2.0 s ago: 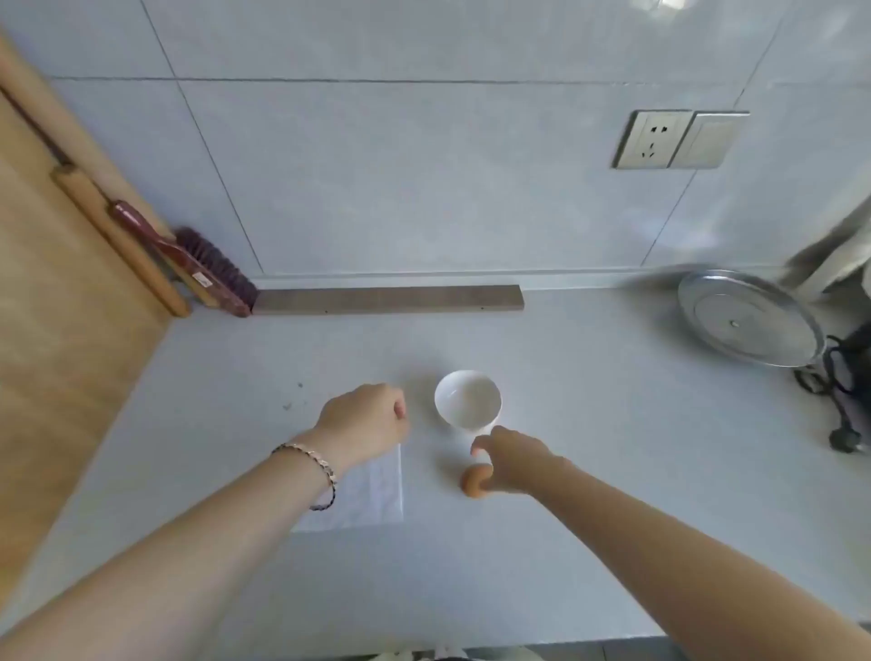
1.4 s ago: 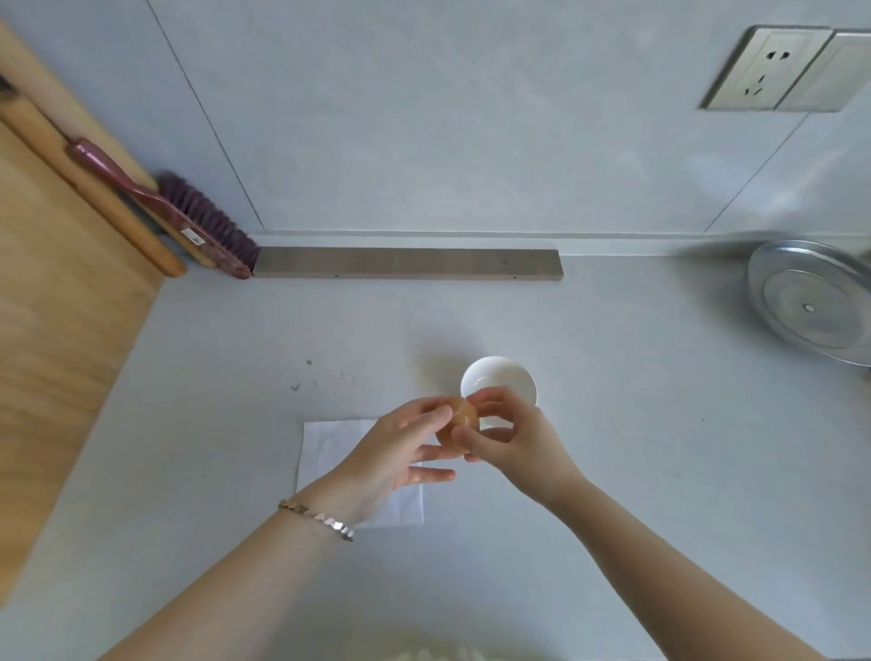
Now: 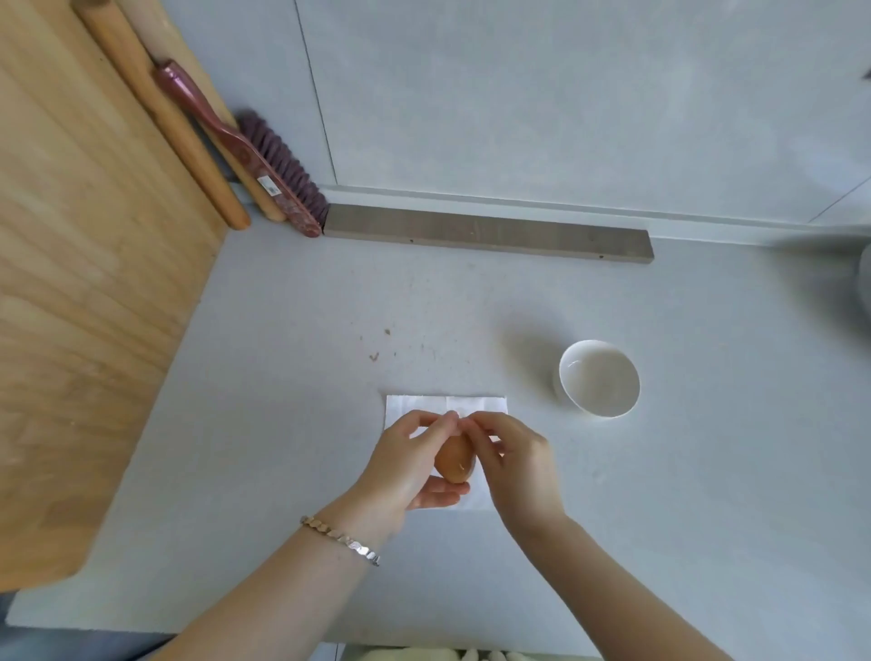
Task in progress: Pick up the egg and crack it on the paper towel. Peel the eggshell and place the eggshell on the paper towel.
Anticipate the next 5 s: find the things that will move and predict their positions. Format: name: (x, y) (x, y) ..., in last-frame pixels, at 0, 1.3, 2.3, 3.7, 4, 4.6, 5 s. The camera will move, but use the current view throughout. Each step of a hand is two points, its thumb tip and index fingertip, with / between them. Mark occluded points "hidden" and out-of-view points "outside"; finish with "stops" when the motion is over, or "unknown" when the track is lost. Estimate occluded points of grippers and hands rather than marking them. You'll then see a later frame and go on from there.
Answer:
brown boiled egg: (455, 458) (466, 449) (431, 446) (437, 453) (445, 460) (439, 451) (447, 453)
left hand: (455, 406)/(462, 424) (462, 411)/(453, 418) (422, 417)/(428, 420) (461, 465)/(444, 430) (460, 476)/(453, 439) (461, 463)/(441, 434) (468, 462)/(443, 439)
right hand: (464, 423)/(457, 435) (467, 424)/(464, 413) (469, 435)/(465, 436) (444, 437)/(435, 425) (458, 435)/(449, 443) (452, 436)/(447, 421) (469, 427)/(463, 443)

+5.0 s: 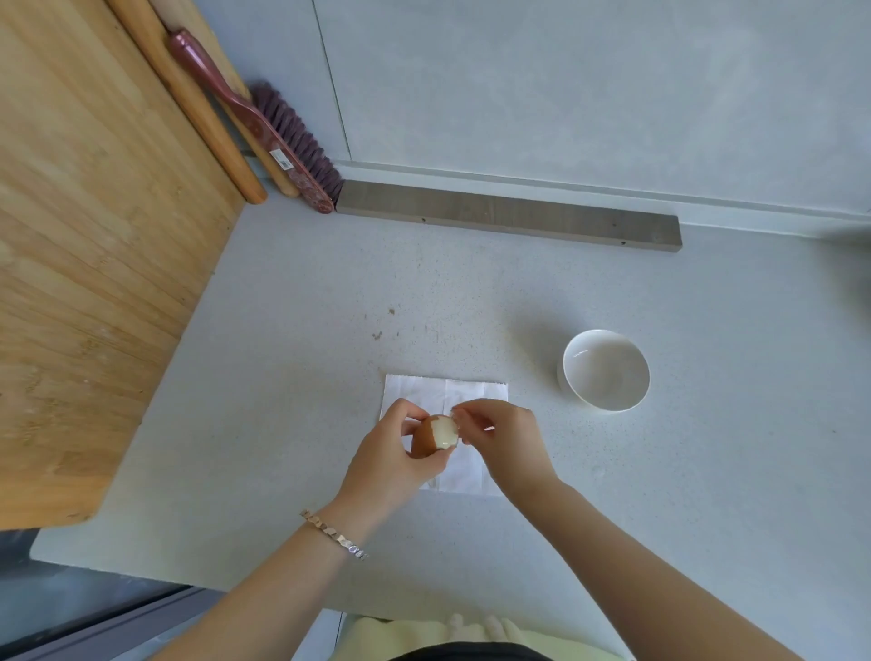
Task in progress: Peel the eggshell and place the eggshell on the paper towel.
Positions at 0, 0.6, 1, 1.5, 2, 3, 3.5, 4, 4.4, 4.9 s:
brown boiled egg: (435, 435) (429, 429) (433, 433) (420, 429) (427, 430) (431, 428) (427, 429) (435, 425) (426, 422) (413, 429)
left hand: (456, 446)/(432, 421) (449, 442)/(429, 408) (455, 447)/(435, 415) (433, 431)/(416, 408) (444, 428)/(425, 407) (449, 434)/(420, 399) (443, 432)/(420, 408) (457, 434)/(432, 406) (423, 421)/(418, 399) (424, 428)/(408, 406)
right hand: (459, 411)/(453, 426) (447, 407)/(441, 405) (452, 413)/(446, 421) (466, 424)/(459, 419) (466, 421)/(462, 416) (470, 427)/(463, 427) (454, 425)/(450, 415) (457, 417)/(448, 425) (473, 407)/(461, 413) (462, 423)/(463, 422)

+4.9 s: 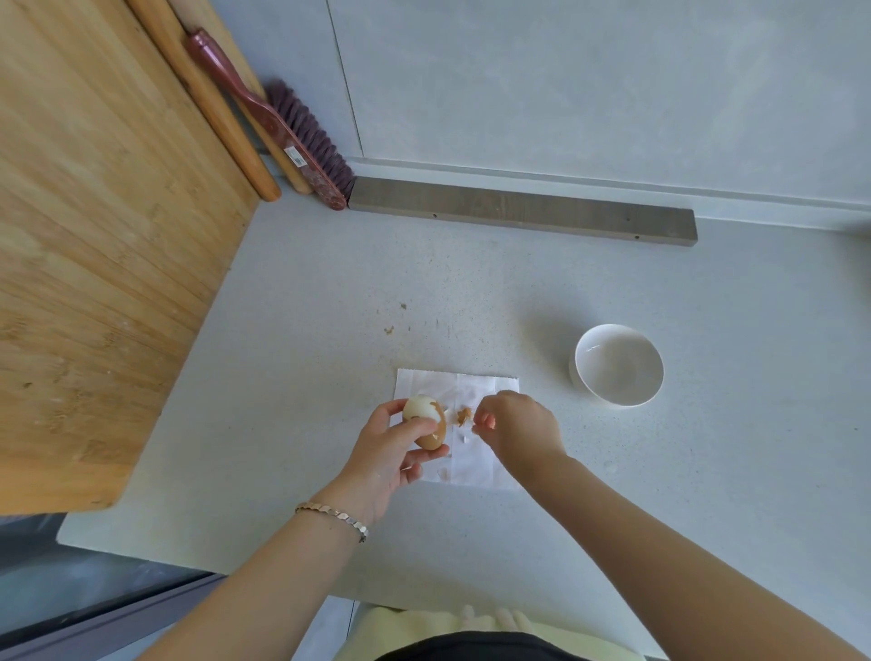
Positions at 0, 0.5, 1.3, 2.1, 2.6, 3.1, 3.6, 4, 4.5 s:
brown boiled egg: (425, 421) (449, 416) (440, 419) (438, 411) (447, 416) (436, 416) (446, 417) (447, 420) (438, 418)
left hand: (436, 420)/(420, 398) (462, 423)/(449, 397) (442, 425)/(441, 407) (461, 419)/(436, 388) (464, 431)/(448, 396) (452, 434)/(430, 400) (463, 432)/(445, 401) (458, 437)/(445, 402) (460, 433)/(437, 399)
right hand: (473, 417)/(474, 415) (456, 410)/(457, 400) (472, 406)/(465, 419) (454, 400)/(450, 389) (467, 405)/(462, 419) (476, 404)/(470, 403) (457, 406)/(452, 396) (478, 402)/(475, 418) (462, 411)/(465, 415)

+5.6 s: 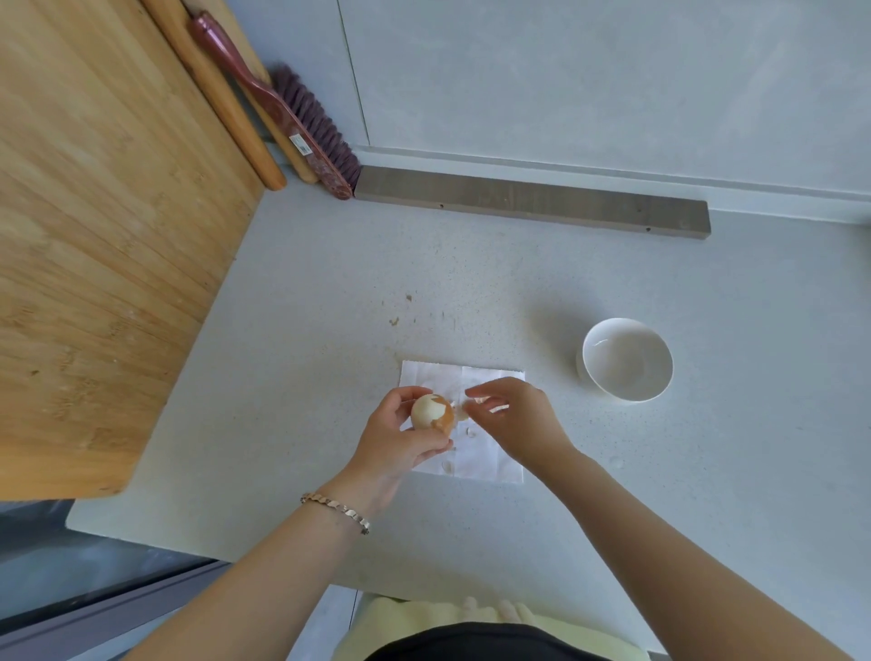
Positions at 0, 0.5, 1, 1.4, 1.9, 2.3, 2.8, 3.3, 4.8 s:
left hand: (450, 437)/(436, 396) (469, 440)/(447, 401) (459, 425)/(440, 392) (461, 427)/(442, 390) (475, 419)/(443, 396) (446, 420)/(428, 389) (467, 419)/(441, 390) (447, 412)/(433, 388) (422, 414)/(437, 398)
right hand: (463, 399)/(464, 388) (455, 407)/(445, 406) (479, 401)/(469, 400) (443, 406)/(451, 394) (466, 393)/(459, 417) (481, 406)/(481, 395) (452, 393)/(448, 380) (485, 390)/(480, 407) (481, 394)/(478, 399)

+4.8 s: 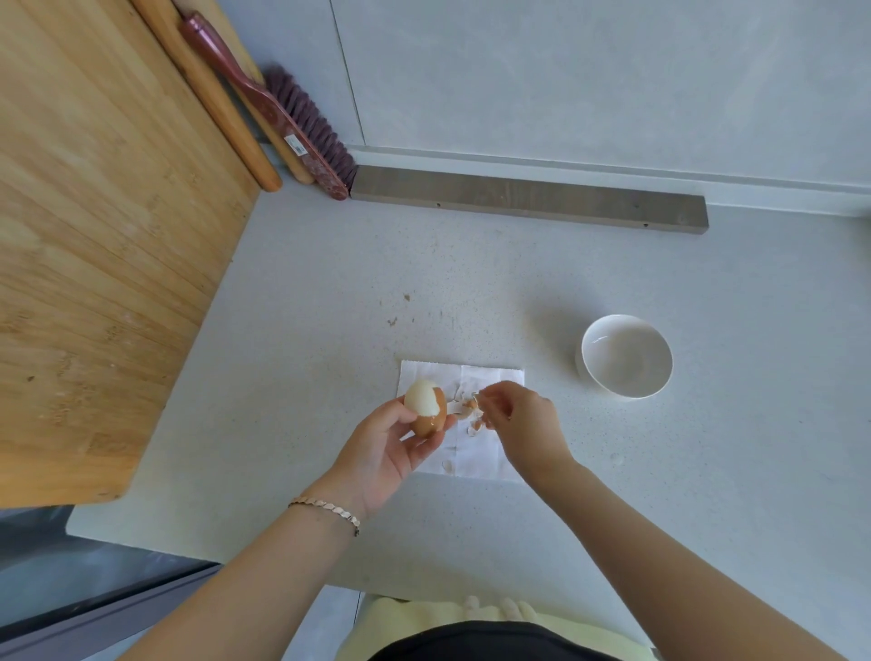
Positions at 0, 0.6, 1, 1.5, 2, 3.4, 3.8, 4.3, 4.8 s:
brown boiled egg: (426, 406) (441, 401) (433, 404) (434, 399) (440, 408) (443, 409) (434, 413) (451, 420) (436, 415)
left hand: (422, 414)/(436, 397) (458, 419)/(442, 390) (448, 411)/(439, 388) (457, 413)/(437, 384) (466, 425)/(438, 391) (444, 387)/(446, 392) (436, 392)/(437, 396) (451, 400)/(456, 403) (439, 397)/(443, 400)
right hand: (481, 392)/(477, 398) (452, 396)/(450, 383) (495, 379)/(481, 390) (444, 393)/(446, 382) (469, 393)/(461, 404) (482, 395)/(472, 385) (452, 397)/(454, 383) (471, 395)/(468, 417) (441, 400)/(443, 378)

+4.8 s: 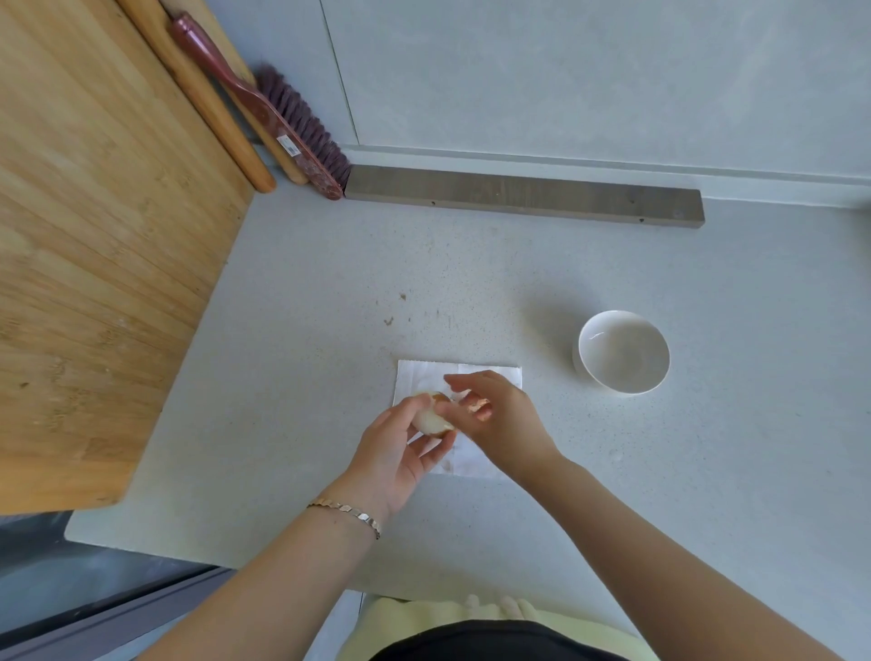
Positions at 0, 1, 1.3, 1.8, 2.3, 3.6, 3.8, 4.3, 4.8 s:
right hand: (437, 399)/(440, 377) (468, 395)/(462, 392) (450, 403)/(453, 385) (458, 399)/(464, 423) (467, 395)/(472, 408) (464, 392)/(456, 417) (477, 397)/(467, 402) (439, 400)/(442, 383) (465, 391)/(445, 402)

